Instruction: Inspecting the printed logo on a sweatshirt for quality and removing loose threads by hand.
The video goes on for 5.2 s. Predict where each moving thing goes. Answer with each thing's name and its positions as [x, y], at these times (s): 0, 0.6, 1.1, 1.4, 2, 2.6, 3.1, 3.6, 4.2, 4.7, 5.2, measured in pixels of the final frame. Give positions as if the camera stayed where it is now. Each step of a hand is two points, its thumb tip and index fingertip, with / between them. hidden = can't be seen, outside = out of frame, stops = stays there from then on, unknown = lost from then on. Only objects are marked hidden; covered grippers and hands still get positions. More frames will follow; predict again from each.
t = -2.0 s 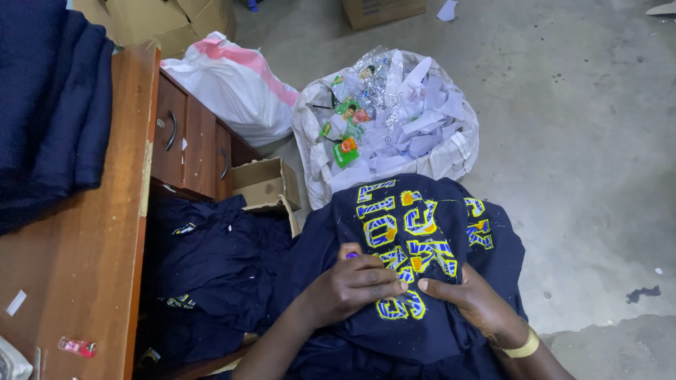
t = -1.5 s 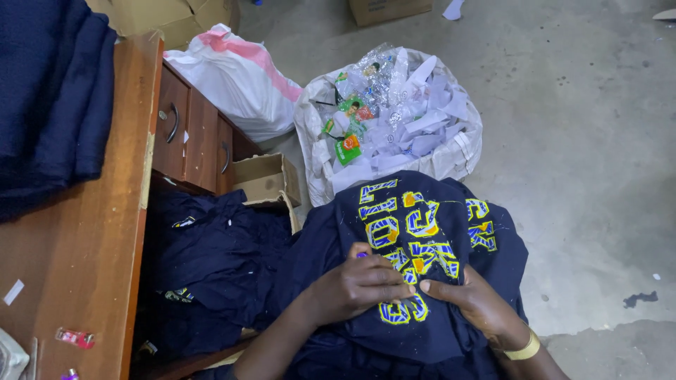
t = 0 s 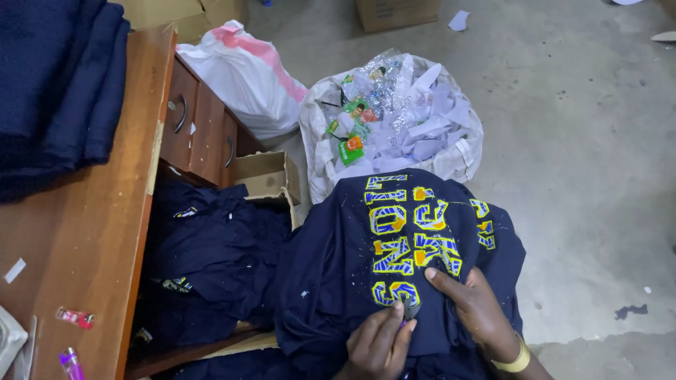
navy sweatshirt with ISK LIONS logo: [407, 248] [398, 255] [401, 258] [401, 258] [408, 258] [411, 260] [398, 255] [396, 261] [396, 258] stops
purple thread snips: [406, 315] [393, 317] [355, 281] [364, 281] [381, 282] [381, 276] [403, 299] [404, 272] [408, 274] [419, 272] [420, 277]
left hand: [409, 320]/[398, 310] [402, 314]/[389, 298] [380, 305]/[391, 291] [381, 302]/[392, 293] [382, 290]/[382, 269] [381, 284]/[386, 272] [402, 306]/[406, 287] [407, 279]/[406, 259] [408, 276]/[410, 265] [421, 280]/[420, 262] [421, 286]/[420, 266]
right hand: [430, 274]/[416, 268] [422, 283]/[406, 274] [420, 294]/[408, 275] [423, 292]/[411, 283] [426, 302]/[415, 277] [426, 306]/[421, 282] [442, 282]/[445, 282] [445, 275]/[434, 246] [444, 279]/[435, 244] [454, 273]/[438, 244] [452, 278]/[447, 245]

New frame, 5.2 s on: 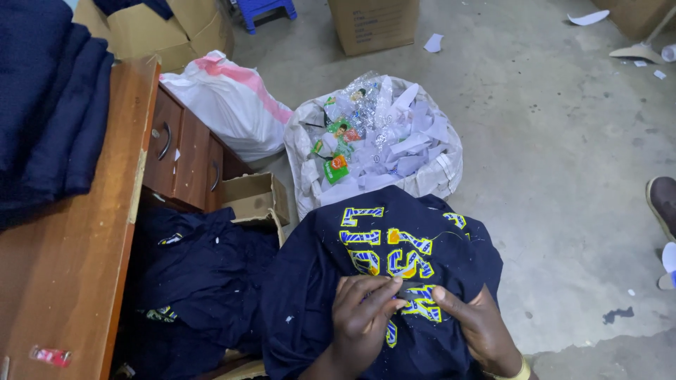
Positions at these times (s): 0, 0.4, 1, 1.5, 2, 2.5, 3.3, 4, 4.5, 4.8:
navy sweatshirt with ISK LIONS logo: [384, 274] [392, 269] [386, 272] [386, 271] [401, 273] [405, 270] [405, 270] [401, 273] stops
purple thread snips: [402, 293] [382, 286] [395, 298] [396, 299] [417, 326] [399, 305] [405, 311] [415, 313] [416, 311] [419, 317]
left hand: [405, 302]/[401, 283] [390, 295]/[383, 275] [396, 306]/[391, 289] [399, 305]/[393, 292] [438, 330]/[437, 319] [406, 316]/[398, 296] [399, 319]/[409, 305] [414, 325]/[407, 309] stops
right hand: [435, 292]/[428, 259] [454, 287]/[440, 274] [431, 294]/[416, 274] [432, 294]/[419, 273] [446, 287]/[427, 291] [437, 281]/[423, 278] [436, 283]/[419, 281] [433, 288]/[421, 288] stops

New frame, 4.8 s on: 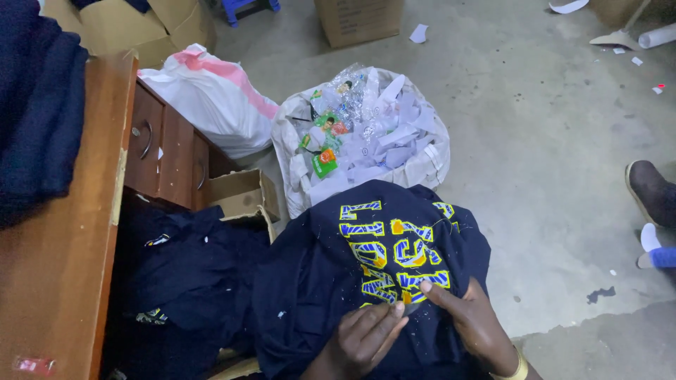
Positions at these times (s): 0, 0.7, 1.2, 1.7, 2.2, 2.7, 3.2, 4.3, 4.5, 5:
navy sweatshirt with ISK LIONS logo: [391, 269] [383, 273] [382, 278] [381, 298] [379, 296] [382, 293] [381, 297] [394, 284] stops
purple thread snips: [408, 310] [376, 310] [390, 304] [384, 278] [394, 286] [395, 285] [397, 285] [405, 300] [407, 303] [411, 298]
left hand: [401, 319]/[399, 305] [398, 309]/[397, 285] [403, 308]/[401, 289] [383, 283]/[379, 268] [391, 286]/[388, 271] [393, 288]/[389, 272] [391, 290]/[389, 275] [409, 303]/[405, 287] stops
right hand: [423, 284]/[411, 280] [410, 313]/[402, 283] [418, 267]/[402, 249] [415, 291]/[402, 263] [412, 298]/[411, 268] [414, 293]/[415, 263] [414, 295]/[412, 274] [440, 265]/[428, 249] stops

